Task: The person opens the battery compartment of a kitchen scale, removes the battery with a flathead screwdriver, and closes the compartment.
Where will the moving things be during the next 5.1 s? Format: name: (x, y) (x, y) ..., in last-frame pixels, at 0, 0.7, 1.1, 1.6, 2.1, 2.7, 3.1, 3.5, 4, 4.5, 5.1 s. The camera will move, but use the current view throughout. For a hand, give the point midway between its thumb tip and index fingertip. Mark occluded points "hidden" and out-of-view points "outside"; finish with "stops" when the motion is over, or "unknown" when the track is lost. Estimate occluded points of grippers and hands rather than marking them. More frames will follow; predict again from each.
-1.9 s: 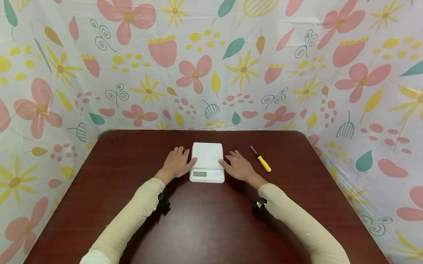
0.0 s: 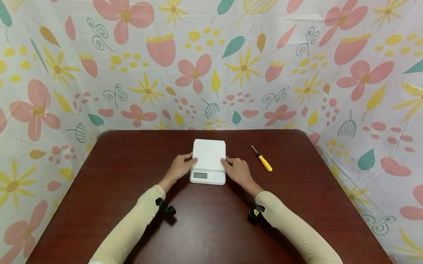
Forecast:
white kitchen scale: (208, 161) (210, 159) (211, 159) (214, 152) (214, 148) (216, 158) (213, 161) (214, 163) (212, 165) stops
right hand: (230, 158) (231, 156) (233, 158) (236, 153) (236, 155) (237, 161) (239, 161) (236, 161) stops

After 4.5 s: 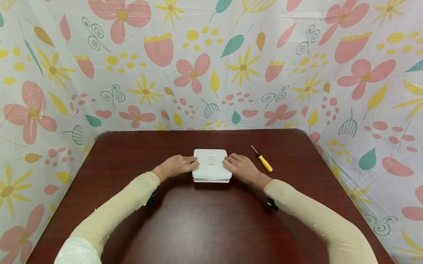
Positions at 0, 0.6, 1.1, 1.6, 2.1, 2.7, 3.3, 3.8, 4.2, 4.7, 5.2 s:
small white battery cover: hidden hidden (198, 166) (197, 166) (197, 166) (198, 166) (199, 168) (201, 169) (207, 169) (213, 171) (214, 172)
left hand: (202, 162) (200, 162) (199, 166) (195, 155) (202, 146) (205, 150) (203, 150) (196, 155) (196, 165) (201, 173) (201, 176)
right hand: (234, 162) (234, 164) (234, 169) (241, 170) (238, 182) (233, 186) (237, 183) (243, 167) (242, 155) (241, 149) (239, 150)

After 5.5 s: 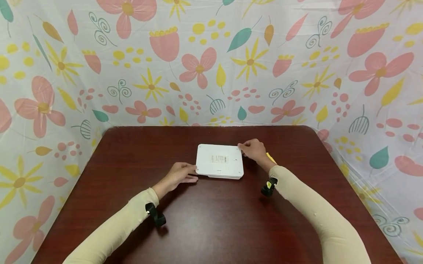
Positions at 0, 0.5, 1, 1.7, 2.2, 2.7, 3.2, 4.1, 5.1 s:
small white battery cover: (218, 169) (218, 169) (218, 169) (217, 169) (217, 169) (221, 160) (232, 153) (278, 150) (278, 151)
left hand: (204, 168) (206, 157) stops
right hand: (246, 147) (239, 145) (231, 158) (229, 166) (229, 165) (228, 159) (235, 154) (289, 148) (287, 150)

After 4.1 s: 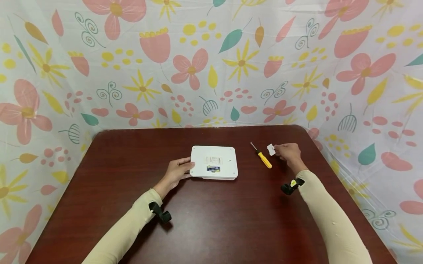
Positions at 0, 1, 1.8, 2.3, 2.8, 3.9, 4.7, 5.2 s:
yellow-handled screwdriver: (261, 155) (261, 155) (259, 151) (249, 149) (239, 158) (228, 161) (227, 161) (238, 162)
right hand: (282, 147) (279, 149) (267, 152) (257, 149) (246, 157) (238, 161) (237, 161) (243, 162)

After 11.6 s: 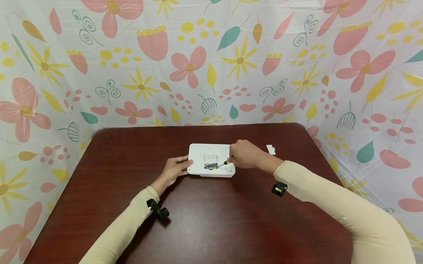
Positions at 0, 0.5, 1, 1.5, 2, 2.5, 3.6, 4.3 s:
yellow-handled screwdriver: (229, 161) (230, 161) (236, 165) (236, 166) (237, 166) (246, 155) (264, 154) (263, 155)
right hand: (239, 163) (239, 163) (243, 165) (243, 166) (245, 166) (252, 158) (269, 158) (268, 157)

